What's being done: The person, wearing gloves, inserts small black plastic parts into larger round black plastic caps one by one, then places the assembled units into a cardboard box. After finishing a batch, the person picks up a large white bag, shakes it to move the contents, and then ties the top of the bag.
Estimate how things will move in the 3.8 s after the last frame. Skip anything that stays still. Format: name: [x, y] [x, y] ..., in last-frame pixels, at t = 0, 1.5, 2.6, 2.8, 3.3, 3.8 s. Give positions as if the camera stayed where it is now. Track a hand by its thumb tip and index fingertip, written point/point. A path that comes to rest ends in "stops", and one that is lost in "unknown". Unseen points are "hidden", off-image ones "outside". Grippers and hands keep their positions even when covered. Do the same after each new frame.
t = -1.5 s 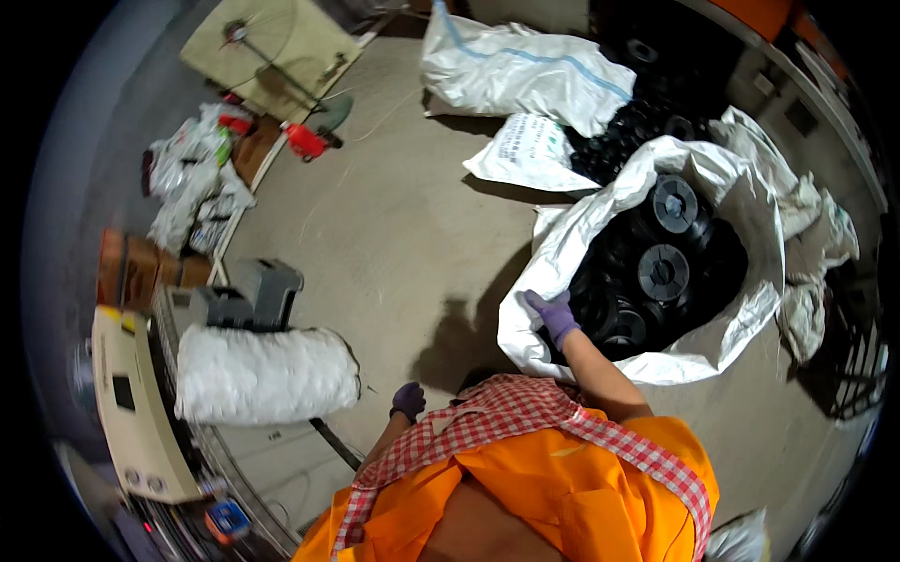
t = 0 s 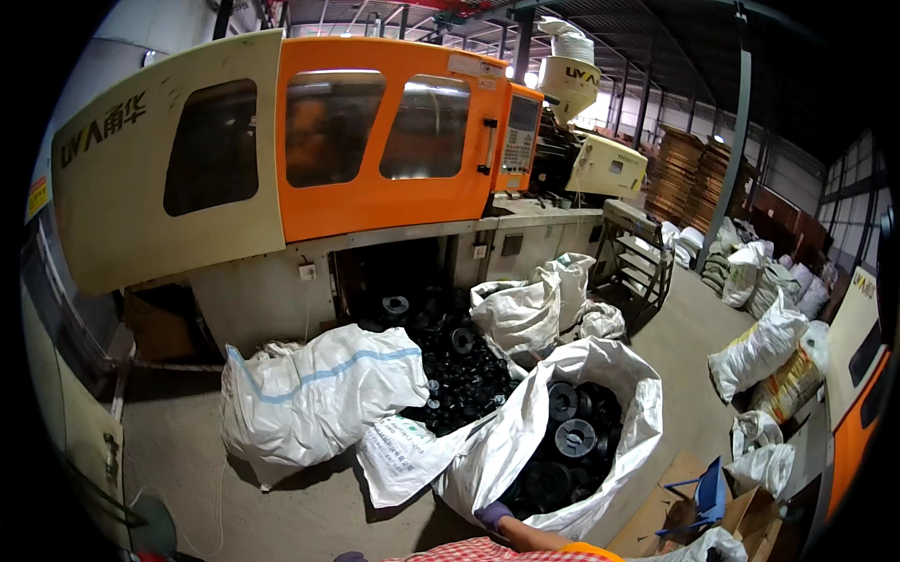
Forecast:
large white woven bag of round black plastic parts: [560, 443] [553, 486] [512, 455] [523, 458] [569, 445] [521, 449]
left hand: [368, 542]/[362, 536] [460, 486]/[459, 487] [391, 464]/[384, 463] [422, 470]/[408, 457] [613, 459]/[610, 446] [625, 477]/[619, 478]
right hand: [473, 512]/[487, 514] outside [588, 501]/[590, 503] [568, 513]/[578, 514] [627, 523]/[624, 523] [645, 508]/[644, 507]

